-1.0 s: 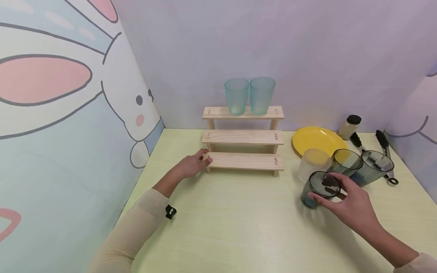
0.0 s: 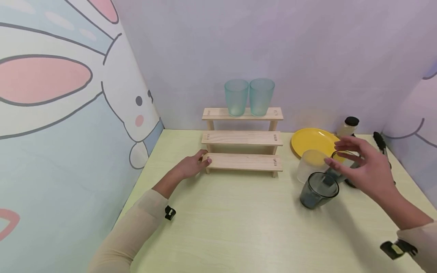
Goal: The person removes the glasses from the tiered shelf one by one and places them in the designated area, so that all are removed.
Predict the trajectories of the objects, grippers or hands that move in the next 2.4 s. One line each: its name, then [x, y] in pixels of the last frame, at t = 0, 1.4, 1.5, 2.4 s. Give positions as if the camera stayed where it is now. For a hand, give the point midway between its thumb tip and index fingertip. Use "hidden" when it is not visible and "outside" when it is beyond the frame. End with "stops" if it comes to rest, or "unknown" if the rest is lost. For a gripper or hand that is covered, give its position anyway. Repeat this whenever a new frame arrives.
right hand: [339, 151] [279, 91] [276, 90] [263, 82]

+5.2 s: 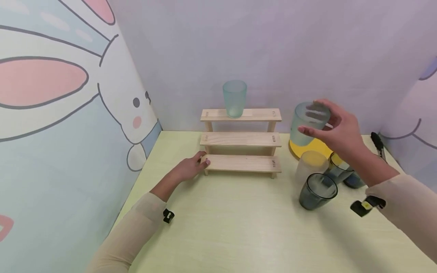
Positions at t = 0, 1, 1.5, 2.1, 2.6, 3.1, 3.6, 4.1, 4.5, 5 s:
frosted teal glass: [309, 123] [350, 160] [361, 166] [358, 177] [350, 186] [347, 192] stops
right hand: [310, 115] [353, 155] [365, 161] [359, 174] [358, 185] [357, 192] [358, 189] [354, 163] [338, 137] [315, 115]

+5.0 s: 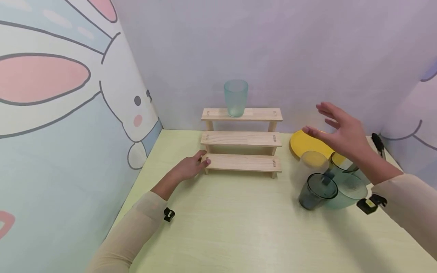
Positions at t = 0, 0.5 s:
right hand: [316, 115] [289, 106]

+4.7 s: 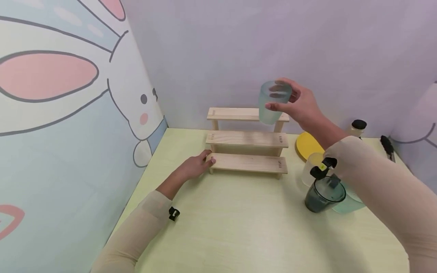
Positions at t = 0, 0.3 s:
frosted teal glass: [274, 102] [287, 105]
right hand: [272, 91] [287, 96]

